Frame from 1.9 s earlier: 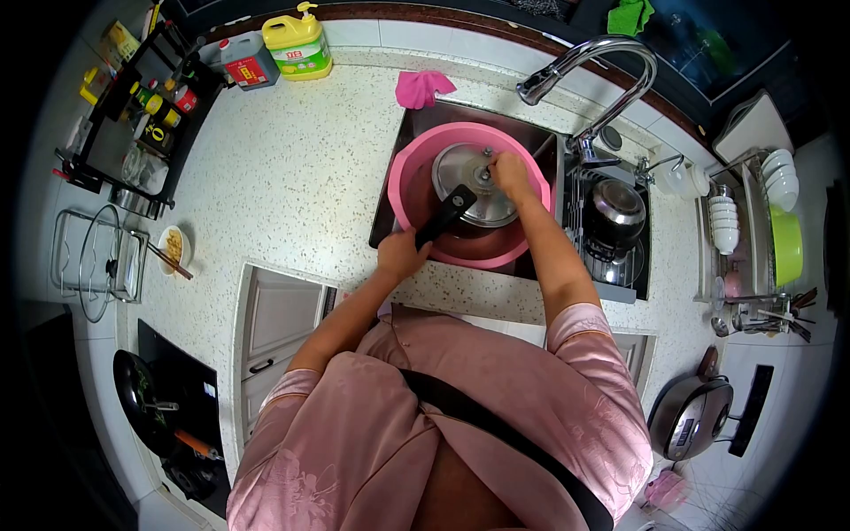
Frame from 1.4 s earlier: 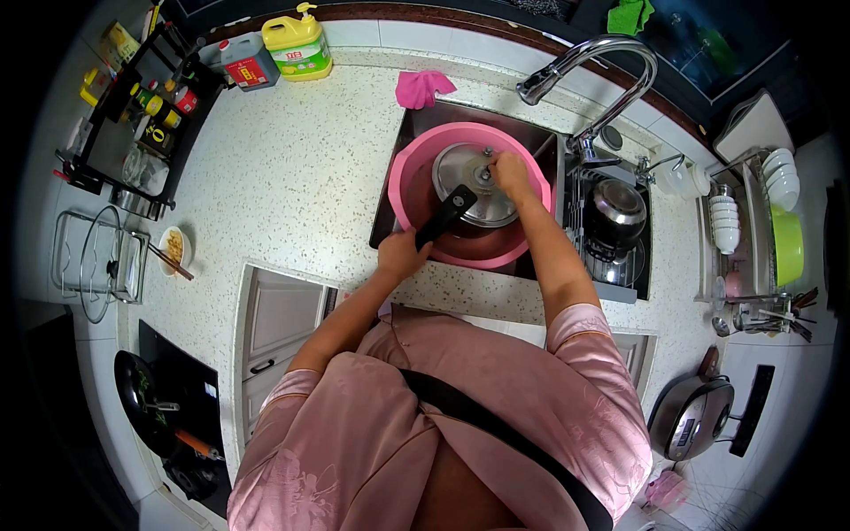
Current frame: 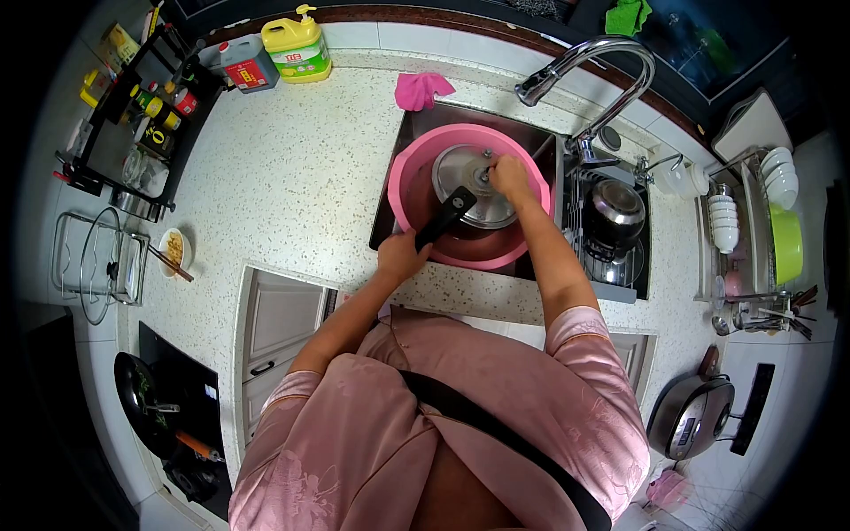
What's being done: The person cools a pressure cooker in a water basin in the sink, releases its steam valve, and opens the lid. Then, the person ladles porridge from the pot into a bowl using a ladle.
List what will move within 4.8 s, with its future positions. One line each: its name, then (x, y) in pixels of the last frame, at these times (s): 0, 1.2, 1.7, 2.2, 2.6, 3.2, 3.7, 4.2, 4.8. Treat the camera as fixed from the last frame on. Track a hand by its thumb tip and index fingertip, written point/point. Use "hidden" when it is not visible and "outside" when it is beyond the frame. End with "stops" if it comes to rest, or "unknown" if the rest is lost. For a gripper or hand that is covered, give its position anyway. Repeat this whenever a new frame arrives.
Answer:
right hand: (496, 169)/(492, 168) (494, 169)/(492, 167) (494, 169)/(491, 167) (497, 167)/(491, 167) (494, 167)/(490, 165) (494, 169)/(490, 166) (495, 170)/(491, 167) (497, 171)/(490, 168) (516, 183)/(515, 180)

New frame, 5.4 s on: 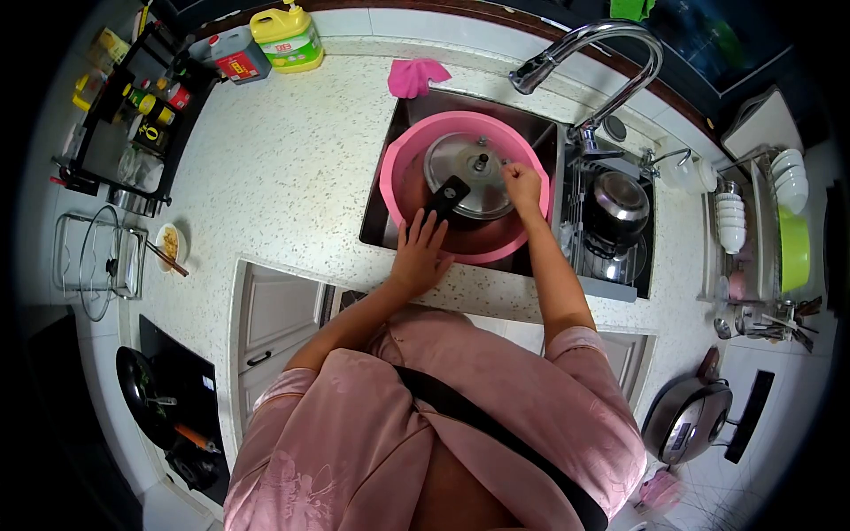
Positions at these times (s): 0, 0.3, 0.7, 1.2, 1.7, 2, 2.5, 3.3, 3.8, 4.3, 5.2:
right hand: (505, 170)/(506, 171) (484, 157)/(490, 155) (482, 159)/(487, 155) (514, 170)/(513, 167) (524, 223)/(523, 216) (518, 223)/(519, 219) (516, 192)/(516, 191) (485, 160)/(486, 152) (486, 157)/(488, 153) (485, 157)/(487, 155) (490, 147)/(493, 148)

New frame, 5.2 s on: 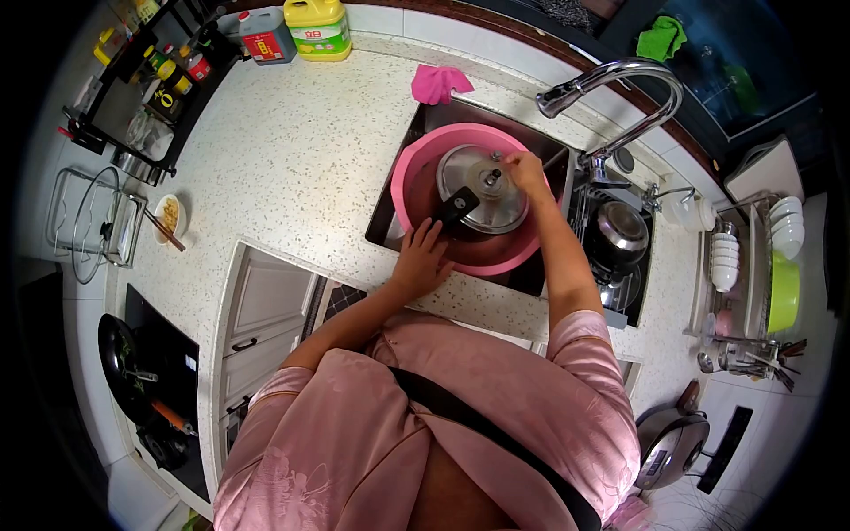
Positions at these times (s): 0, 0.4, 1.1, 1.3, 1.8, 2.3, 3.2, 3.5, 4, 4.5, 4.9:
small black and steel pressure valve weight: (493, 178) (493, 178) (490, 178) (490, 179) (500, 176) (497, 177) (498, 178) (497, 177) (502, 174) (506, 35) (506, 13)
right hand: (503, 163)/(506, 164) (500, 160)/(508, 169) (490, 166)/(505, 173) (493, 163)/(507, 172) (543, 226)/(538, 236) (538, 254)/(534, 261) (526, 268)/(522, 275) (528, 269)/(525, 275) unknown

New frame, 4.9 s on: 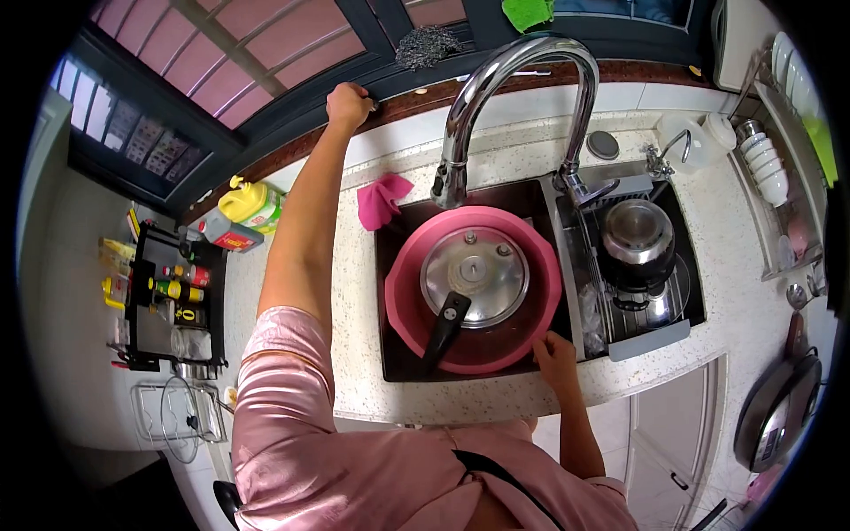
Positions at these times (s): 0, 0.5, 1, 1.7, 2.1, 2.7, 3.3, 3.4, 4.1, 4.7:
steel pressure cooker lid with black handle: (474, 277) (474, 277) (479, 270) (476, 270) (469, 280) (439, 275) (310, 297) (292, 282) (342, 236) (328, 250)
steel pressure cooker pot with black handle: (474, 284) (474, 284) (478, 287) (471, 288) (464, 296) (437, 300) (322, 318) (306, 327) (269, 349) (281, 349)
left hand: (370, 102)/(364, 96) (420, 329)/(416, 333) (443, 319)/(463, 333) (466, 332)/(466, 345) (457, 354)/(443, 362) (431, 411)/(413, 422) (346, 414)/(344, 418) (333, 414)/(333, 418) (293, 417)/(296, 419) (311, 421)/(315, 423)
right hand: (535, 341)/(536, 348) (465, 357)/(478, 360) (436, 365)/(461, 348) (493, 344)/(507, 333) (483, 359)/(495, 345) (467, 415)/(479, 393) (356, 415)/(362, 397) (339, 404)/(343, 387) (369, 319)/(371, 302) (354, 312)/(358, 298)

